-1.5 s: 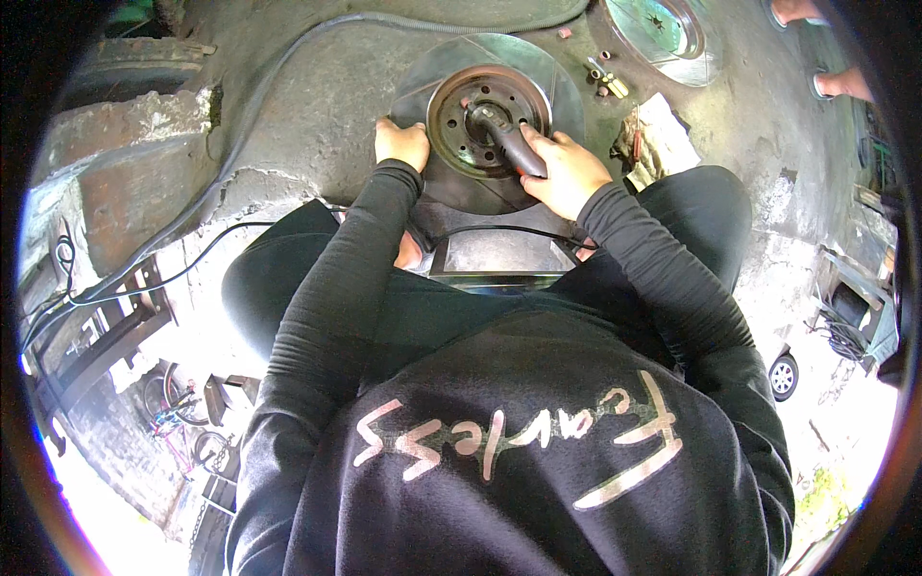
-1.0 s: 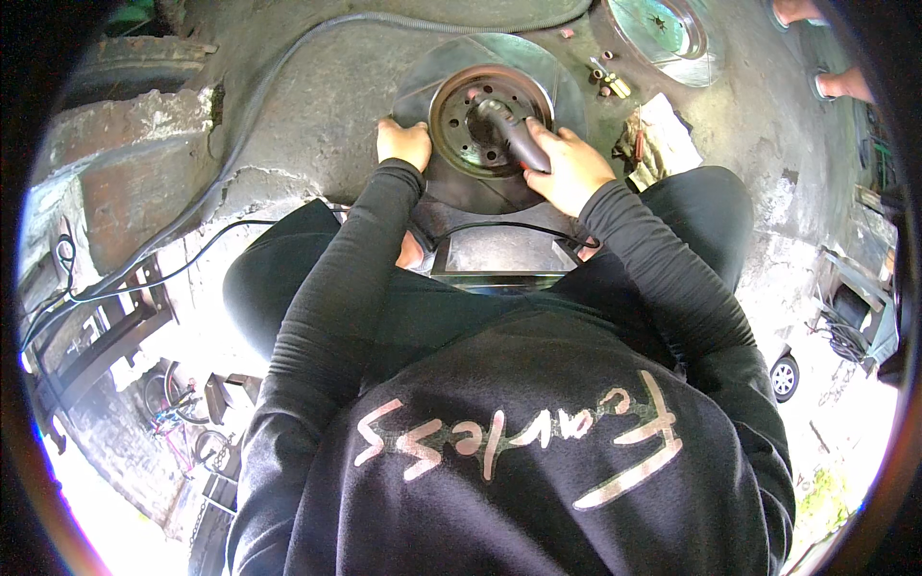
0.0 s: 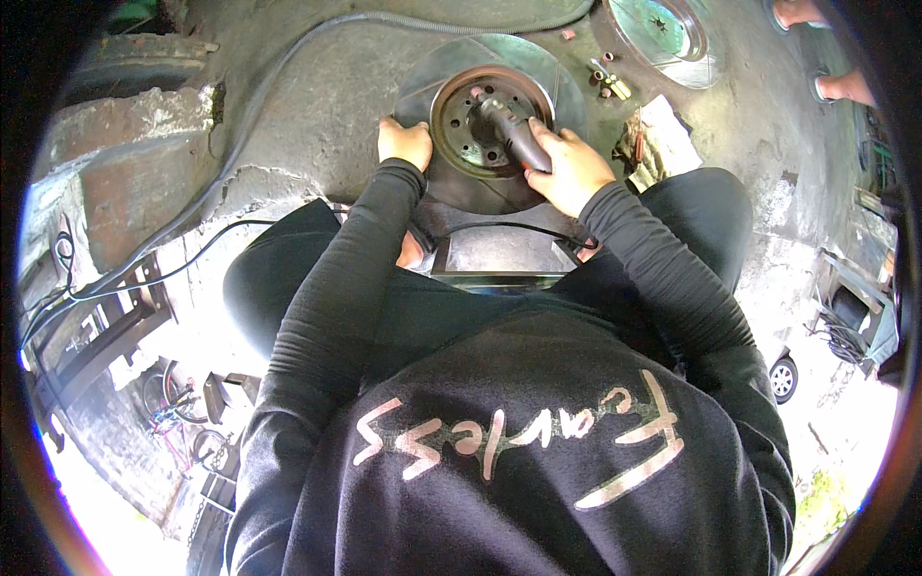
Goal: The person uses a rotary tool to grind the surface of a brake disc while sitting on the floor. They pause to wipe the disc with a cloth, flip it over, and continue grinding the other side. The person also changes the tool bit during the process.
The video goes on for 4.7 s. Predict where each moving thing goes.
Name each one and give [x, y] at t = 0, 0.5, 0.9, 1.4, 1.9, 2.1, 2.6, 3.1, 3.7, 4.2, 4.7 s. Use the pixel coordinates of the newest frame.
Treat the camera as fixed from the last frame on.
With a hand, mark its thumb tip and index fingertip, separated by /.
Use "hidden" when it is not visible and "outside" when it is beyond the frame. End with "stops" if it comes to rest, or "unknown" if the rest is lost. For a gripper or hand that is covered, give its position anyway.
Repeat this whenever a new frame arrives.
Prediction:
grey and orange corded rotary tool: [526, 144] [525, 142] [519, 148] [546, 144] [598, 124] [581, 109] [574, 71] [575, 83] [519, 138] stops
left hand: [421, 121]/[396, 122] [422, 121]/[395, 123] [421, 122]/[397, 124] [421, 123]/[394, 126] [424, 147]/[407, 160] [422, 123]/[396, 127] [423, 137]/[411, 150] [430, 133]/[403, 146] [437, 121]/[393, 123] stops
right hand: [530, 176]/[534, 122] [530, 172]/[535, 118] [527, 178]/[529, 125] [546, 163]/[556, 114] [602, 127]/[590, 117] [586, 109]/[576, 95] [578, 77]/[570, 62] [576, 95]/[581, 63] [530, 171]/[531, 115] stops

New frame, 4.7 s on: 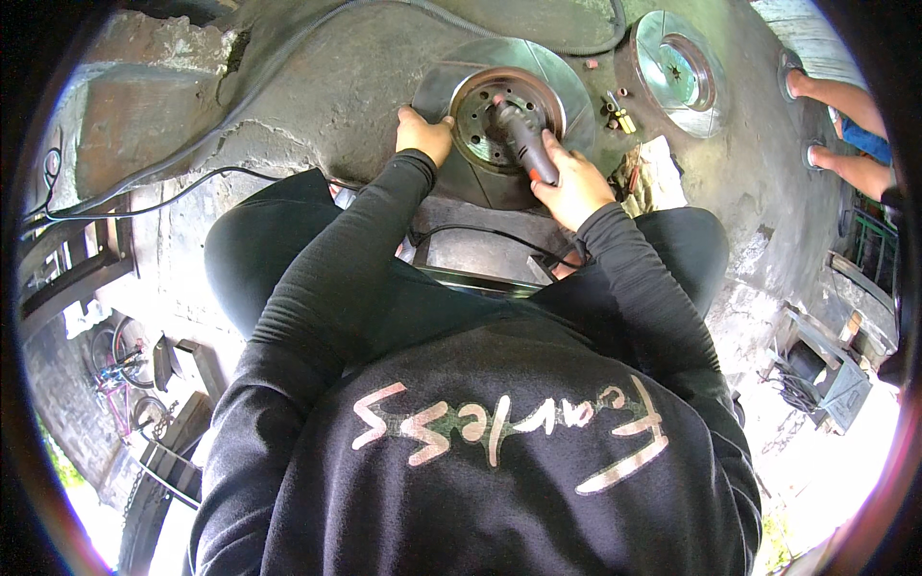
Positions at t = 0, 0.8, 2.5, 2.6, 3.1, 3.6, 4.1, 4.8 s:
right hand: [537, 185]/[548, 132] [529, 186]/[536, 132] [533, 191]/[540, 138] [534, 191]/[540, 138] [543, 181]/[543, 128] [554, 177]/[546, 123] stops

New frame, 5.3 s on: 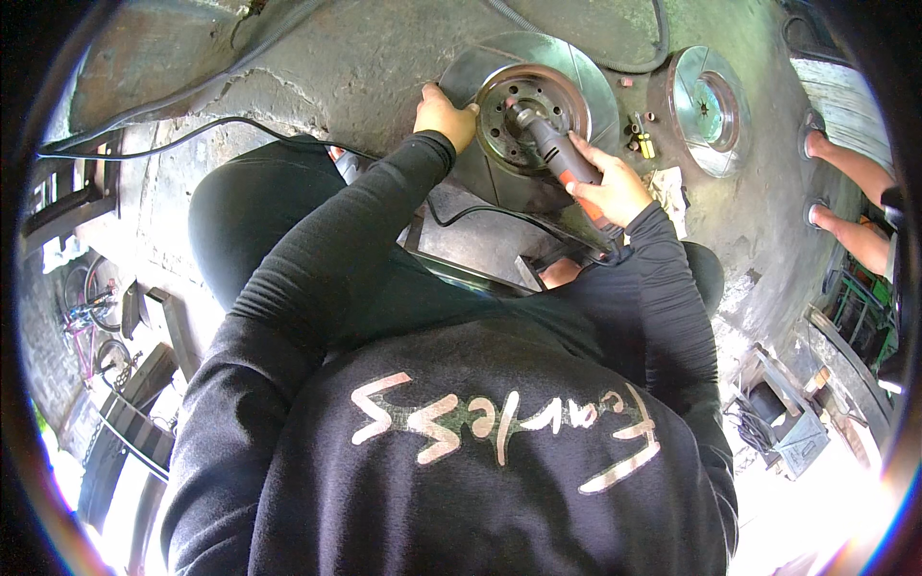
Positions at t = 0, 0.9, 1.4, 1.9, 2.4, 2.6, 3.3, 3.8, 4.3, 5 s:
grey and orange corded rotary tool: [565, 160] [554, 156] [548, 144] [551, 141] [549, 140] [540, 143] [532, 149] [532, 149] [531, 152] [539, 152]
right hand: [570, 186]/[572, 133] [559, 184]/[563, 130] [553, 176]/[560, 121] [550, 176]/[562, 123] [547, 175]/[566, 125] [540, 178]/[558, 125] [535, 184]/[550, 130] [536, 184]/[551, 130] [537, 189]/[552, 133] [541, 192]/[554, 137]

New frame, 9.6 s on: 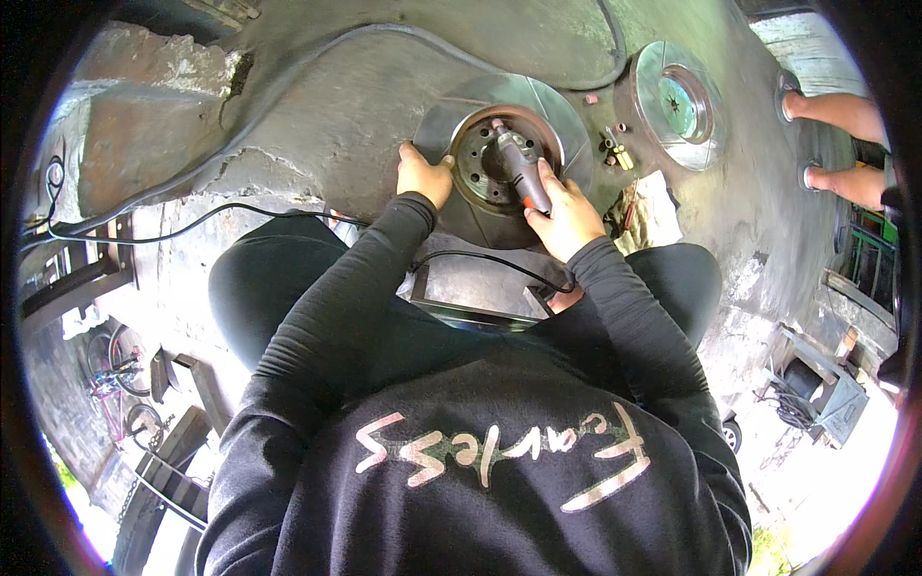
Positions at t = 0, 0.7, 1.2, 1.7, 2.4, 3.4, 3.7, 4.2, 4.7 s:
grey and orange corded rotary tool: [527, 179] [532, 177] [540, 175] [539, 182] [544, 184] [548, 185] [543, 183] [543, 179] [536, 178]
left hand: [450, 157]/[407, 144] [459, 158]/[419, 147] stops
right hand: [531, 215]/[543, 162] [538, 211]/[551, 155] [544, 210]/[559, 158] [542, 219]/[557, 165] [545, 220]/[562, 167] [548, 222]/[565, 168] [546, 218]/[563, 166] [547, 214]/[562, 160] [541, 213]/[559, 160]

